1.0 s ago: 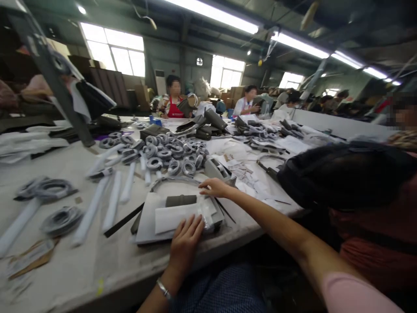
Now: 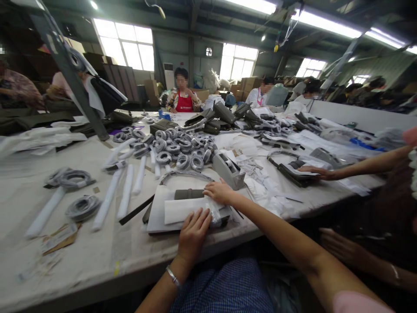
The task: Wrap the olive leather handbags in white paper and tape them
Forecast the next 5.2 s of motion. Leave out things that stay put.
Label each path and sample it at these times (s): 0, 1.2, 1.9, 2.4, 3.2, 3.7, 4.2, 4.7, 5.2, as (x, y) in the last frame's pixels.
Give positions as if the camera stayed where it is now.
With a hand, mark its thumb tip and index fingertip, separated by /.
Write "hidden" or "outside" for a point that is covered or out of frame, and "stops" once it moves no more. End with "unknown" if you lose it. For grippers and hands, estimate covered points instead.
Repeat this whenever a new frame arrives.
olive leather handbag in white paper: (188, 209) (192, 200) (186, 197) (190, 196) (187, 195) (187, 196) (180, 191) (195, 203) (196, 211)
white paper strip: hidden hidden hidden (257, 191) (254, 193) (226, 248) (201, 257) (195, 261) (179, 190)
left hand: (206, 224)/(211, 217) (175, 222)/(185, 210) (171, 224)/(171, 207) (172, 224)/(175, 209) (171, 223)/(175, 208) (170, 223)/(171, 208) (162, 220)/(156, 205) (176, 230)/(185, 216) (186, 240)/(197, 225)
right hand: (204, 194)/(204, 194) (211, 223)/(211, 216) (196, 225)/(192, 214) (262, 201)/(260, 202) (256, 206)/(253, 207) (225, 222)/(229, 204) (178, 204)/(179, 204) (205, 220)/(206, 228) (173, 191)/(179, 191)

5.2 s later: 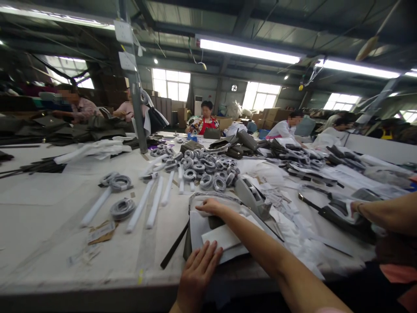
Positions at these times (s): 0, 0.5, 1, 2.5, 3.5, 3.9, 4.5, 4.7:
olive leather handbag in white paper: (222, 233) (220, 232) (224, 232) (227, 233) (230, 233) stops
white paper strip: (203, 209) (204, 198) (207, 234) (211, 239) (217, 262) (220, 274) (218, 262) (223, 282)
right hand: (197, 208)/(202, 210) (201, 202)/(200, 203) (211, 242)/(199, 241) (203, 223)/(204, 228) (216, 293)/(208, 291) (233, 302)/(228, 304) (227, 261)/(220, 257) (227, 265)/(222, 266)

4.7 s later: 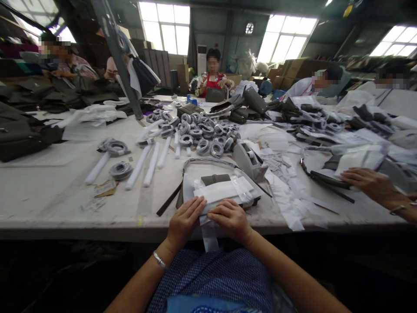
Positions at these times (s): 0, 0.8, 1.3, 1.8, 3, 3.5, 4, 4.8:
white paper strip: (208, 228) (208, 230) (210, 235) (211, 243) (206, 205) stops
piece of clear tape: hidden hidden hidden hidden hidden hidden (258, 156) (276, 176)
right hand: (212, 216)/(207, 217) (225, 232)/(212, 229) (216, 231)/(205, 232) (219, 249)/(207, 249) (201, 194)/(203, 190) (254, 152)/(255, 157) (257, 147)/(257, 152) (276, 176)/(276, 178)

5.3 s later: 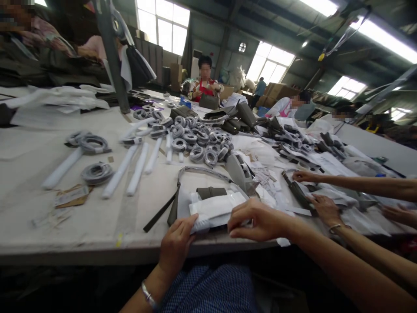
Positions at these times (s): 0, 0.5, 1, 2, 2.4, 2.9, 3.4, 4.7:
olive leather handbag in white paper: (212, 207) (208, 211) (209, 209) (210, 206) (212, 208) (214, 207) (205, 199) (199, 216)
white paper strip: (199, 221) (199, 221) (199, 223) (198, 213) (197, 213) (195, 209) hidden hidden
piece of clear tape: (228, 230) (196, 215) (196, 215) (197, 208) (194, 207) hidden hidden hidden
coiled wrapped strap: (96, 173) (96, 173) (96, 173) (96, 173) (96, 173) (96, 173) (96, 173) (193, 172)
left hand: (190, 228)/(196, 215) (190, 229)/(197, 215) (190, 228)/(198, 217) (190, 232)/(201, 221) (190, 239)/(204, 228) (174, 209)/(172, 196) (153, 198)/(163, 186) (199, 185)/(201, 175)
right hand: (234, 232)/(229, 233) (200, 214)/(200, 213) (198, 213)/(197, 209) (190, 196)/(191, 193) (188, 189)/(192, 193) (243, 193)/(242, 191) (247, 180)/(244, 169) (217, 173)/(205, 172)

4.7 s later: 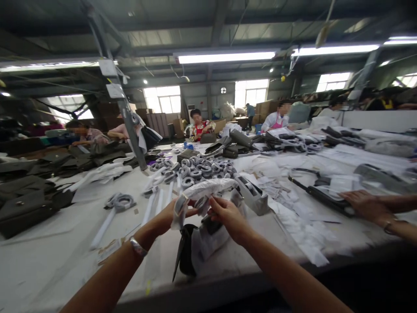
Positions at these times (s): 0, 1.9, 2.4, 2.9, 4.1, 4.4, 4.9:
coiled wrapped strap: (201, 203) hidden hidden (190, 198) (209, 193) (210, 200) (213, 198)
brown and white paper band: hidden hidden hidden hidden (222, 214) (218, 212) (203, 191)

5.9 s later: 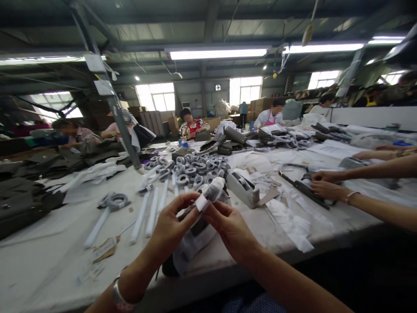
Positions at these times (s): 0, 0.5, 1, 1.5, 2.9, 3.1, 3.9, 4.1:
olive leather handbag in white paper: (190, 242) (190, 242) (199, 239) (200, 239) (189, 241) (190, 241) (200, 239) (202, 240)
brown and white paper band: (201, 203) (193, 198) (199, 205) (197, 203) (185, 200) (187, 202) (198, 208) (195, 203)
left hand: (200, 208)/(199, 198) (195, 205)/(197, 203) (189, 213)/(196, 193) (197, 214)/(196, 192) (191, 202)/(192, 208) (194, 205)/(195, 200) (190, 214)/(195, 195) (190, 214)/(192, 191)
right hand: (209, 206)/(202, 201) (202, 204)/(200, 201) (196, 203)/(198, 203) (201, 205)/(199, 201) (197, 204)/(197, 203) (197, 204)/(197, 202) (196, 202)/(196, 205) (201, 202)/(196, 204)

